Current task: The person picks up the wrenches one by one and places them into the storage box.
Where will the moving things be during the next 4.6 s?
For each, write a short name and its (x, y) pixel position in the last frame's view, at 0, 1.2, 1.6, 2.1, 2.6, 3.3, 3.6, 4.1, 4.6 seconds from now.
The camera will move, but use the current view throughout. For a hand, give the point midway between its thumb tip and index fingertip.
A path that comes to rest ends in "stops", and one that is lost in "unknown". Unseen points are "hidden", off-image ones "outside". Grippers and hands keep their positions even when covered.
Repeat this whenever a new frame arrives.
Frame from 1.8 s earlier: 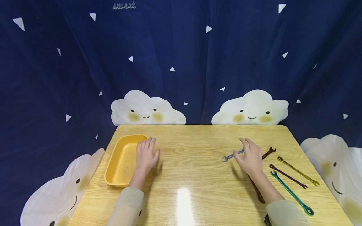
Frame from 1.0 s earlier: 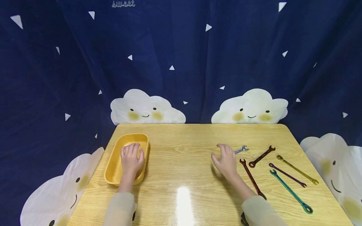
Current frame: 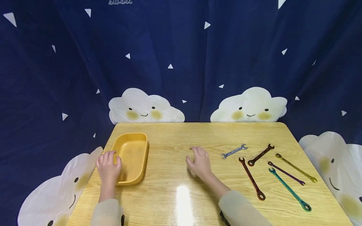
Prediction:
left hand: (118, 154) (108, 163) (108, 164) (109, 165) (109, 166) (108, 166) (108, 166) (109, 166) (112, 166)
right hand: (190, 153) (162, 159) (156, 162) (149, 166) (145, 167) (145, 167) (144, 167) (144, 165) (146, 165)

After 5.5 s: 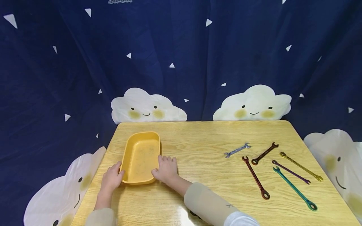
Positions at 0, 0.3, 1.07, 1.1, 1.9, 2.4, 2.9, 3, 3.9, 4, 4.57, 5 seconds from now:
yellow plastic storage box: (141, 158) (143, 158) (148, 158) (148, 158) (153, 157) (157, 157) (160, 157) (161, 157) (166, 158) (166, 158) (170, 158) (172, 158)
left hand: (124, 165) (127, 165) (131, 165) (131, 165) (137, 165) (140, 165) (144, 165) (145, 165) (149, 166) (150, 166) (153, 167) (155, 167)
right hand: (160, 164) (161, 165) (166, 165) (167, 165) (173, 166) (176, 164) (179, 166) (180, 167) (185, 168) (186, 168) (189, 169) (191, 169)

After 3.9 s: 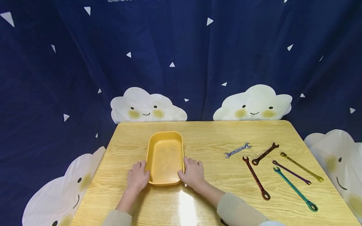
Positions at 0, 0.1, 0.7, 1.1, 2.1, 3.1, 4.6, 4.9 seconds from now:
yellow plastic storage box: (166, 158) (166, 158) (170, 158) (172, 158) (181, 159) (187, 160) (192, 161) (193, 161)
left hand: (149, 167) (150, 167) (153, 167) (155, 167) (165, 168) (170, 169) (175, 171) (175, 170)
right hand: (185, 169) (186, 169) (189, 169) (191, 170) (201, 170) (206, 171) (213, 173) (213, 173)

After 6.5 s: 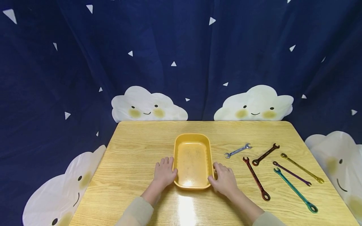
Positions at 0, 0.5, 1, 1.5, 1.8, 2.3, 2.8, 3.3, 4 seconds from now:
right hand: (213, 172) (214, 169) (222, 162) (230, 157) (233, 155) stops

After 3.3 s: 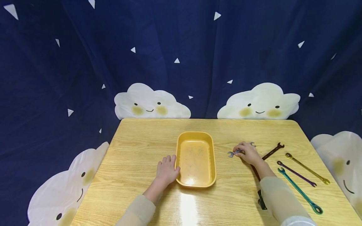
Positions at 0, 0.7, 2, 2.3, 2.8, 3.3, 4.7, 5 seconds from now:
small silver wrench: (242, 149) (242, 150) (243, 150) (242, 149) (239, 145) (236, 143) (216, 138) (211, 138)
right hand: (236, 153) (235, 153) (234, 149) (234, 145) (232, 142) (228, 140) (208, 135) (203, 135)

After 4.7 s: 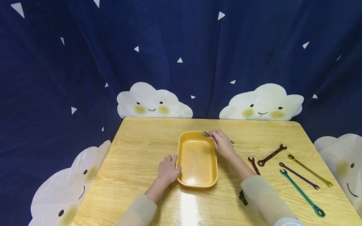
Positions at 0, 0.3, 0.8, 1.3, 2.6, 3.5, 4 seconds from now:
small silver wrench: (218, 139) (213, 138) (205, 139) (199, 140) (198, 148) (198, 154) (197, 156)
right hand: (210, 136) (205, 135) (197, 134) (192, 135) (193, 143) (194, 148) (192, 149)

